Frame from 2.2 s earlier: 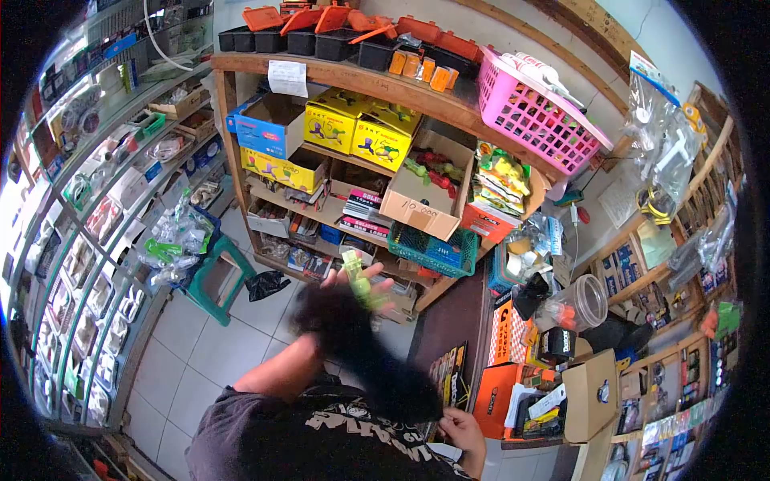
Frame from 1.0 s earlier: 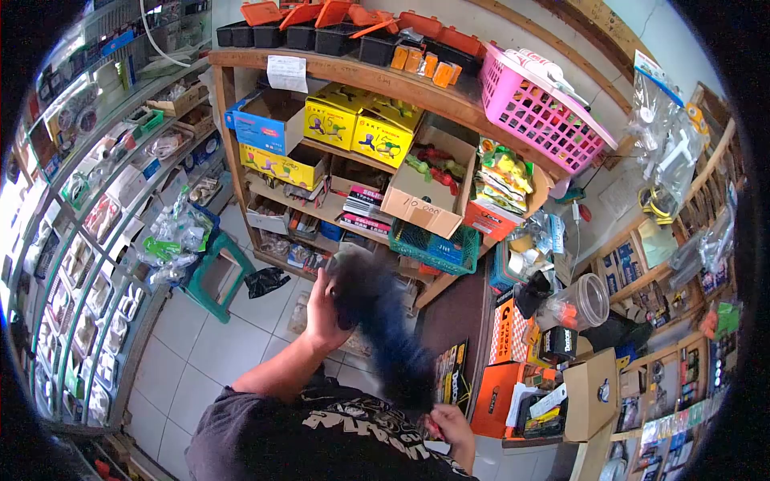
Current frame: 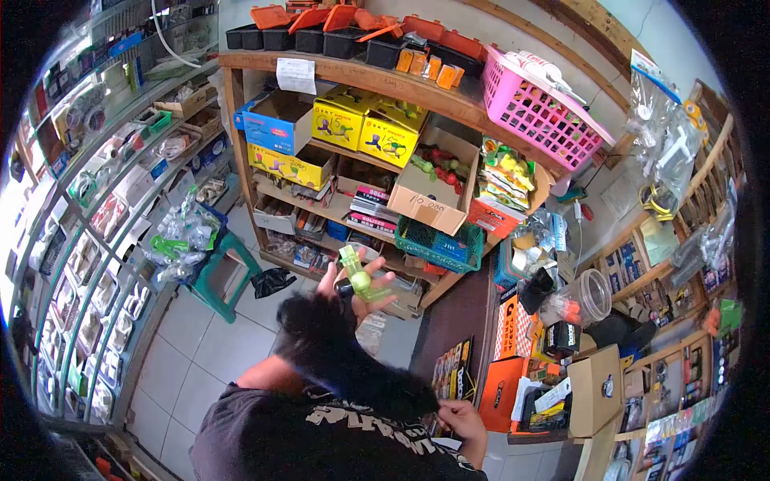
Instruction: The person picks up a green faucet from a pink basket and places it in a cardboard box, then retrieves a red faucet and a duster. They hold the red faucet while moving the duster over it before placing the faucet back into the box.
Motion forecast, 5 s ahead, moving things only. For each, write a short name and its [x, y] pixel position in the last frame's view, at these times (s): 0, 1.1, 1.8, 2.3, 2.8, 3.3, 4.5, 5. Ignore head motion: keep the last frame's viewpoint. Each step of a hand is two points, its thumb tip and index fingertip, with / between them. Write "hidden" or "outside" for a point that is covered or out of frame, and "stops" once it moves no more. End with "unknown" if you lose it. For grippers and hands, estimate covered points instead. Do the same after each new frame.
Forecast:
translucent green faucet: [360, 280] [368, 287] [420, 296] [393, 285] [379, 278] [361, 297] hidden [371, 255]
dark feather duster with pink handle: [359, 367] [426, 326] [403, 374] [444, 331] [449, 314] [389, 335] [394, 334] [366, 340]
left hand: [329, 259]/[369, 250] [330, 268]/[372, 258] [384, 269]/[431, 270] [356, 265]/[398, 263] [357, 259]/[378, 267] [359, 264]/[382, 264] [353, 238]/[390, 234] [346, 226]/[385, 222]
right hand: [439, 408]/[436, 415] [453, 407]/[458, 420] [453, 433]/[456, 443] [464, 409]/[461, 421] [466, 384]/[463, 399] [435, 397]/[438, 411] [442, 397]/[442, 411] [437, 392]/[439, 405]

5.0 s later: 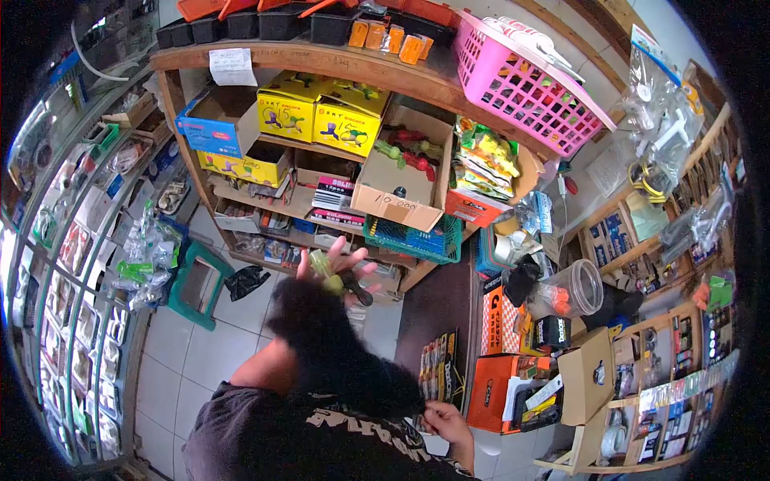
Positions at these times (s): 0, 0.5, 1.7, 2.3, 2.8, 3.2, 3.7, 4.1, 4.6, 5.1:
translucent green faucet: [333, 281] [346, 280] [356, 298] [357, 306] [356, 308] [355, 309] [357, 311] [358, 313] [364, 310] [346, 308]
dark feather duster with pink handle: [343, 361] [399, 324] [420, 336] [422, 339] [388, 356] [415, 348] [398, 356] [415, 343] [437, 329] [401, 349]
left hand: [300, 251]/[345, 238] [317, 242]/[359, 231] [329, 259]/[374, 252] [327, 264]/[378, 255] [328, 265]/[381, 255] [333, 262]/[388, 253] [336, 266]/[394, 256] [334, 266]/[385, 260] [332, 265]/[389, 259] [345, 265]/[402, 261]
right hand: [423, 409]/[426, 421] [433, 404]/[429, 415] [446, 424]/[443, 430] [446, 426]/[442, 432] [446, 429]/[440, 430] [445, 435]/[443, 440] [442, 430]/[442, 437] [442, 427]/[444, 438] [448, 423]/[445, 432] [449, 425]/[448, 436]

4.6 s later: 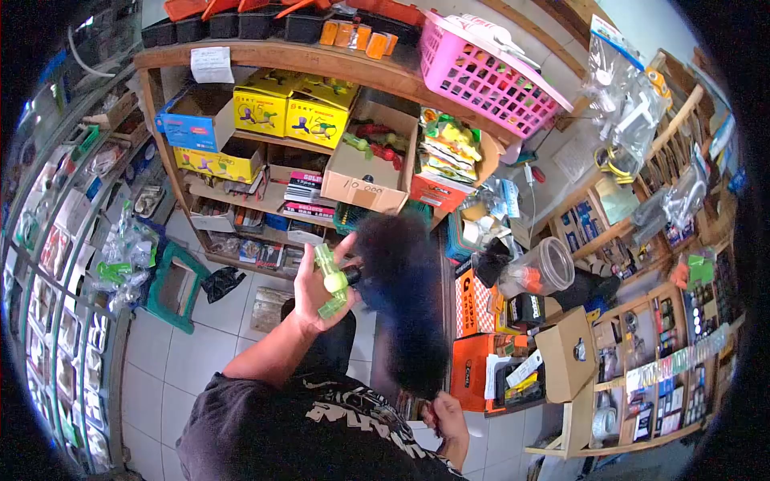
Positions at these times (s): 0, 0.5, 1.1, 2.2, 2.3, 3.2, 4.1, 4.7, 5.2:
translucent green faucet: [334, 281] [318, 282] [300, 282] [183, 280] [193, 279] [322, 199] [371, 157] [370, 174] [379, 170]
dark feather duster with pink handle: [409, 307] [375, 328] [366, 315] [268, 85] [257, 80] [291, 91] stops
left hand: [304, 240]/[357, 231] [315, 236]/[369, 230] [271, 247]/[315, 241] [166, 273]/[178, 262] [183, 274]/[191, 263] [298, 186]/[309, 157] [367, 162]/[369, 156] [369, 171]/[368, 169] [447, 137]/[447, 135]
right hand: [429, 401]/[428, 410] [430, 402]/[430, 413] [413, 390]/[412, 404] [272, 91]/[278, 93] [262, 120]/[284, 102] [338, 207]/[349, 194] [388, 165]/[389, 165] [385, 171]/[387, 172] [442, 156]/[449, 153]

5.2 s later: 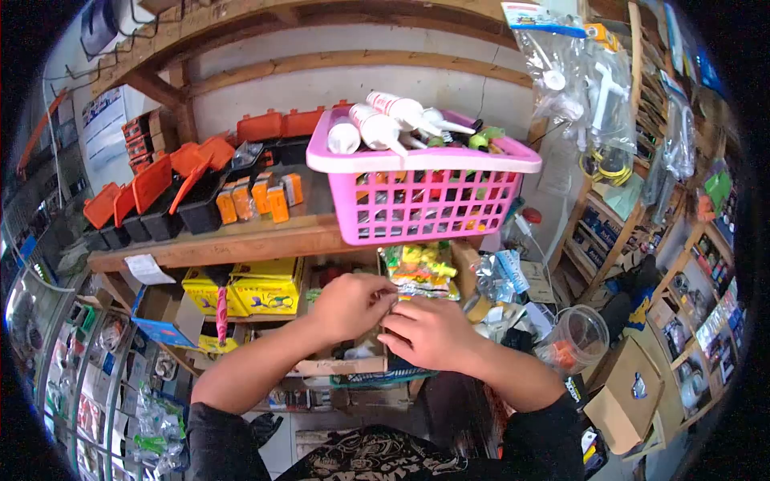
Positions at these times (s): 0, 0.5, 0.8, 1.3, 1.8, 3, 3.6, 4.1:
red faucet with black handle: hidden hidden hidden hidden [451, 150] [467, 101] [472, 101] [457, 99]
left hand: [390, 301]/[392, 292] [443, 142]/[458, 134] [465, 134]/[470, 131] [430, 151]/[435, 154] [433, 157]/[421, 157] [452, 98]/[442, 57] [463, 101]/[450, 98] [453, 76]/[439, 38]
right hand: [387, 338]/[395, 328] [524, 220]/[528, 206] [518, 155]/[522, 152] [480, 149]/[470, 159] [470, 144]/[465, 165] [483, 106]/[485, 104] [480, 113]/[484, 78] [463, 124]/[487, 87]

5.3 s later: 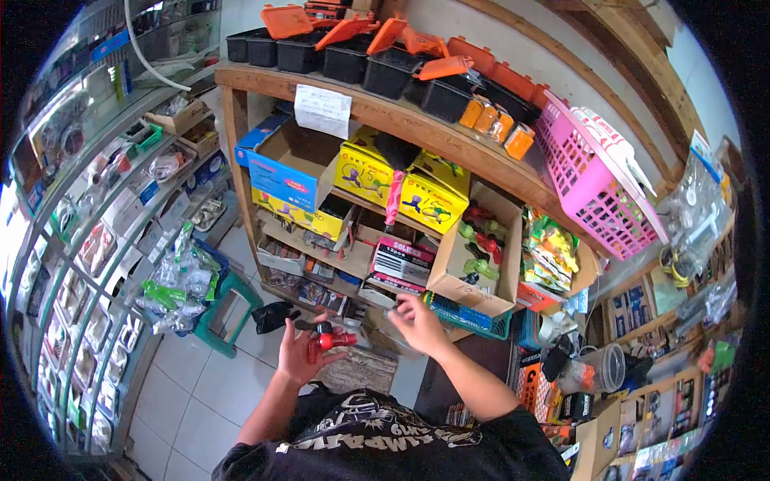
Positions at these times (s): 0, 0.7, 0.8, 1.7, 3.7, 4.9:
dark feather duster with pink handle: [396, 162] [391, 174] [387, 213] [368, 323] [310, 309] [311, 284]
red faucet with black handle: [326, 340] [306, 339] [305, 334] [317, 304] [318, 255] hidden
left hand: [285, 317]/[326, 316] [263, 317]/[305, 315] [265, 311]/[306, 310] [282, 275]/[326, 263] [322, 271]/[304, 242] [250, 235]/[285, 222]
right hand: [390, 316]/[400, 295] [399, 205]/[389, 219] [404, 282]/[398, 302] [424, 425]/[421, 400] [386, 382]/[380, 362] [384, 360]/[380, 337]

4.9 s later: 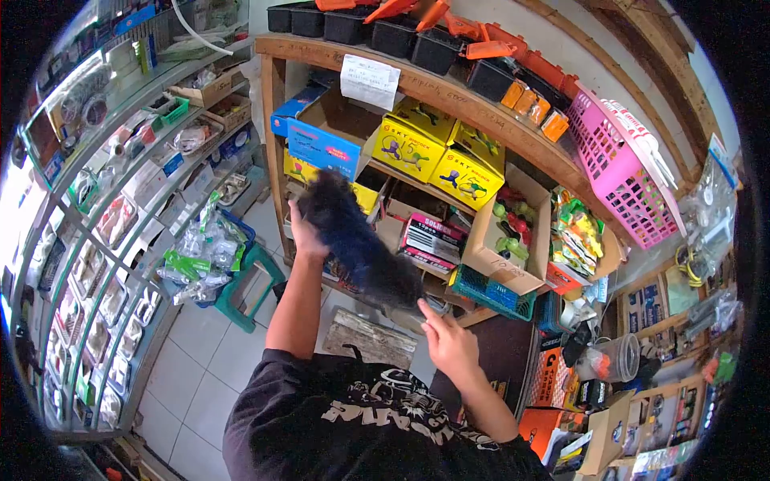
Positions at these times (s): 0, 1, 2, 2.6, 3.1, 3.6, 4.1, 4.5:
dark feather duster with pink handle: [359, 247] [390, 238] [373, 281] [368, 275] [378, 259] [382, 248] [391, 241] [398, 240]
red faucet with black handle: hidden [336, 211] [339, 240] [325, 235] [328, 224] [336, 217] [344, 212] [345, 212]
left hand: [289, 199]/[328, 187] [300, 200]/[330, 187] [318, 221]/[338, 228] [330, 219]/[349, 219] [318, 215]/[340, 203] [317, 208]/[341, 196] [319, 206]/[349, 197] [319, 201]/[345, 193]
right hand: [424, 328]/[421, 304] [426, 338]/[426, 313] [413, 358]/[414, 343] [413, 356]/[415, 334] [413, 343]/[415, 321] [410, 341]/[410, 319] [415, 340]/[417, 317] [417, 339]/[419, 319]

